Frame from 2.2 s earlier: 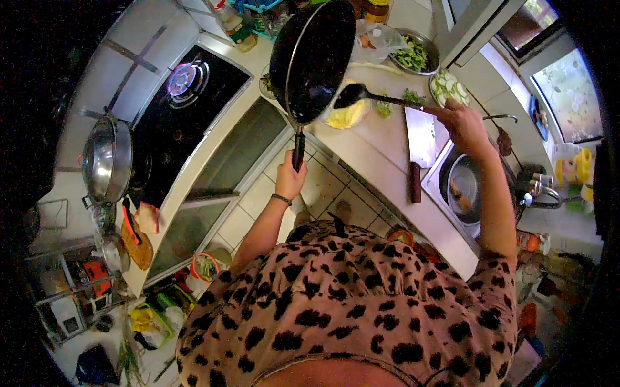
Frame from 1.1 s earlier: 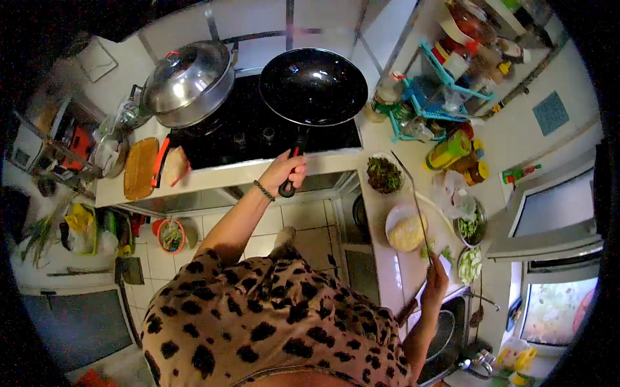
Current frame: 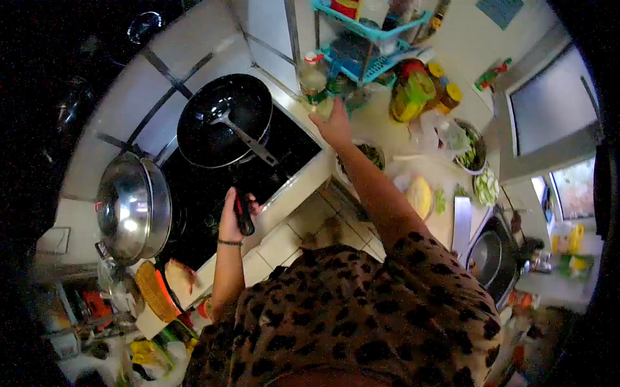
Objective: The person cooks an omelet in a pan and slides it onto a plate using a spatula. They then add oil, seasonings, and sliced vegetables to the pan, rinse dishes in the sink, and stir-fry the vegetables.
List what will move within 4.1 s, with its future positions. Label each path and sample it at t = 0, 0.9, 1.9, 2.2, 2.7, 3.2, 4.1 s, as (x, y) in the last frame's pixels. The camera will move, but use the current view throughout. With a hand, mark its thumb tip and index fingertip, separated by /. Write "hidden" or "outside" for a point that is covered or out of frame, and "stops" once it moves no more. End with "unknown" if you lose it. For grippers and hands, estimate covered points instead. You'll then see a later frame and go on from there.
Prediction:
metal spatula: (244, 136) (244, 136) (244, 136) (244, 136) (235, 130) (248, 141) (245, 155)
clear oil bottle with red cap and green label: (312, 82) (279, 82) (288, 91) (314, 85) (314, 91) stops
left hand: (234, 190)/(244, 190) (236, 202)/(241, 203) (235, 206)/(239, 203) (240, 203)/(245, 199) (242, 199)/(244, 199) (238, 201)/(242, 199) (229, 203)/(235, 199)
right hand: (312, 117)/(335, 99) (288, 76)/(263, 66) (278, 108)/(294, 81) (307, 103)/(319, 83) (256, 159)/(252, 135) (278, 154)/(273, 144) (285, 211)/(288, 184)

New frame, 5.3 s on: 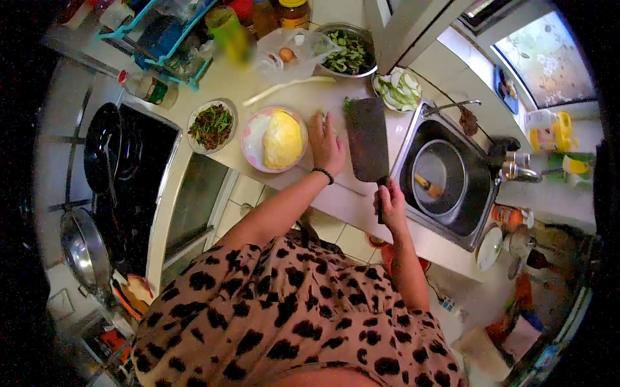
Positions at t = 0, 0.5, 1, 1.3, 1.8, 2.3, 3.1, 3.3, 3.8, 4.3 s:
cleaver with wooden handle: (369, 145) (378, 143) (400, 160) (396, 161) (365, 140) (344, 129) (121, 133) (84, 165) (246, 101) (358, 142)
chopped pale scallion pieces: (321, 117) (321, 117) (321, 117) (321, 117) (323, 126) (326, 116) (118, 138) (85, 148) (114, 159) (114, 159)
left hand: (339, 137)/(328, 114) (386, 159)/(382, 123) (371, 131)/(365, 106) (368, 126)/(374, 112) (343, 133)/(332, 110) (335, 114)/(318, 99) (65, 154)/(65, 142) (61, 162)/(65, 155) (86, 140)/(90, 143) (81, 130)/(77, 128)
right hand: (382, 187)/(380, 186) (388, 185)/(385, 184) (406, 204)/(407, 197) (404, 205)/(403, 199) (382, 179)/(380, 180) (361, 163)/(358, 165) (141, 181)/(132, 154) (101, 190)/(95, 172) (246, 177)/(252, 154) (362, 196)/(360, 192)

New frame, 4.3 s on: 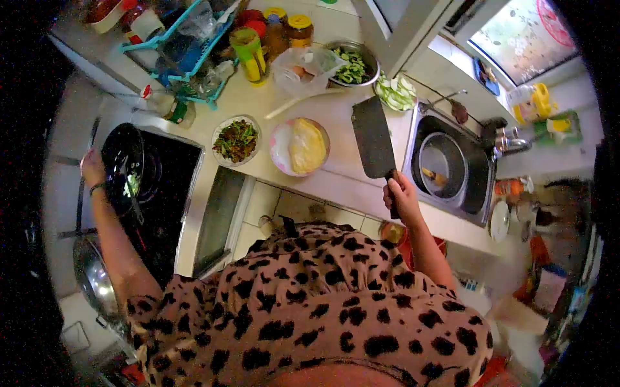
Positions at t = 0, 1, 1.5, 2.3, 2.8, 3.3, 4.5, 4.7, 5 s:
cleaver with wooden handle: (374, 140) (364, 117) (386, 149) (388, 137) stops
left hand: (98, 149)/(91, 147) (100, 174)/(108, 178) (103, 177)/(102, 184) (174, 89)/(163, 69) (182, 85)/(161, 66) (181, 85)/(159, 66) (178, 89)/(158, 64) unknown
right hand: (391, 179)/(388, 177) (370, 174)/(373, 159) (373, 190)/(382, 178) (217, 82)/(216, 78) (191, 45)/(191, 42) (195, 46)/(197, 43) (180, 44)/(183, 44) (178, 46)/(180, 40) (179, 45)/(180, 37)

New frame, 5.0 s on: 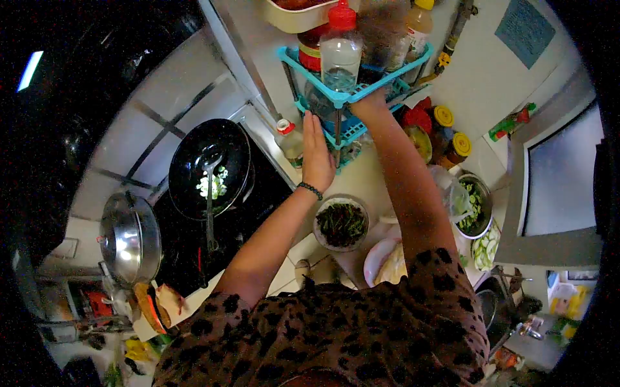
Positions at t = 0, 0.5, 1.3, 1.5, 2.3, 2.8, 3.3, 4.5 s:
small white seasoning spoon: hidden hidden hidden hidden hidden (363, 105) hidden (300, 151)
right hand: (342, 90)/(346, 80) (346, 92)/(351, 87) (357, 101)/(355, 95) (356, 104)/(354, 97) (374, 98)/(376, 100) (376, 104)/(375, 104) (356, 100)/(357, 96) (325, 143)/(317, 148)

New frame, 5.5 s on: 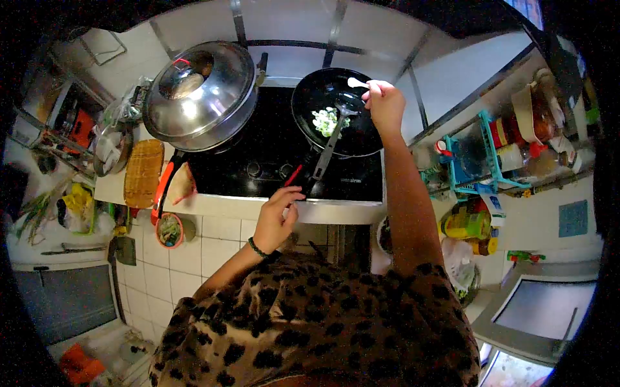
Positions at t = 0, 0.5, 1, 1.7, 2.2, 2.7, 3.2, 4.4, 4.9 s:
metal spatula: (331, 143) (331, 143) (331, 143) (331, 143) (331, 143) (331, 143) (331, 143) (335, 136) (348, 155)
small white seasoning spoon: (359, 84) (353, 77) (354, 77) (426, 146) (358, 94) (452, 178) (491, 202) hidden hidden
left hand: (295, 206)/(302, 198) (292, 201)/(301, 196) (296, 200)/(303, 195) (371, 200)/(378, 198) (307, 197)/(312, 194) (401, 188)/(411, 184) (457, 175)/(467, 160) (289, 189)/(287, 176) (301, 186)/(303, 187)
right hand: (372, 84)/(367, 84) (370, 77)/(362, 79) (369, 83)/(361, 83) (440, 157)/(431, 151) (372, 100)/(366, 97) (459, 194)/(455, 185) (491, 214)/(491, 206) (315, 159)/(329, 151) (361, 182)/(368, 173)

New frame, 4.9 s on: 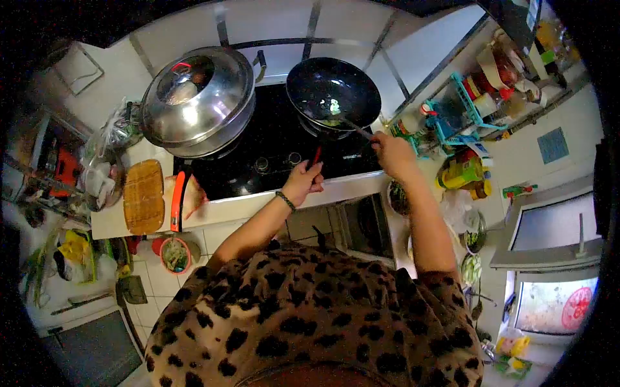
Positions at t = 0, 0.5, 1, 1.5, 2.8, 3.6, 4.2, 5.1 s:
metal spatula: (356, 128) (359, 109) (379, 127) (373, 131) (368, 128) (373, 123) (351, 100) (370, 93)
left hand: (320, 164)/(320, 166) (322, 168)/(320, 166) (332, 169)/(329, 171) (333, 169)/(330, 168) (244, 254)/(246, 256) (302, 188)/(308, 188) (329, 159)/(340, 164) (330, 159)/(340, 164)
right hand: (376, 146)/(378, 137) (373, 123)/(376, 119) (400, 139)/(406, 133) (397, 141)/(399, 135) (399, 141)/(397, 139) (410, 141)/(412, 139) (372, 109)/(372, 109) (399, 107)/(399, 107)

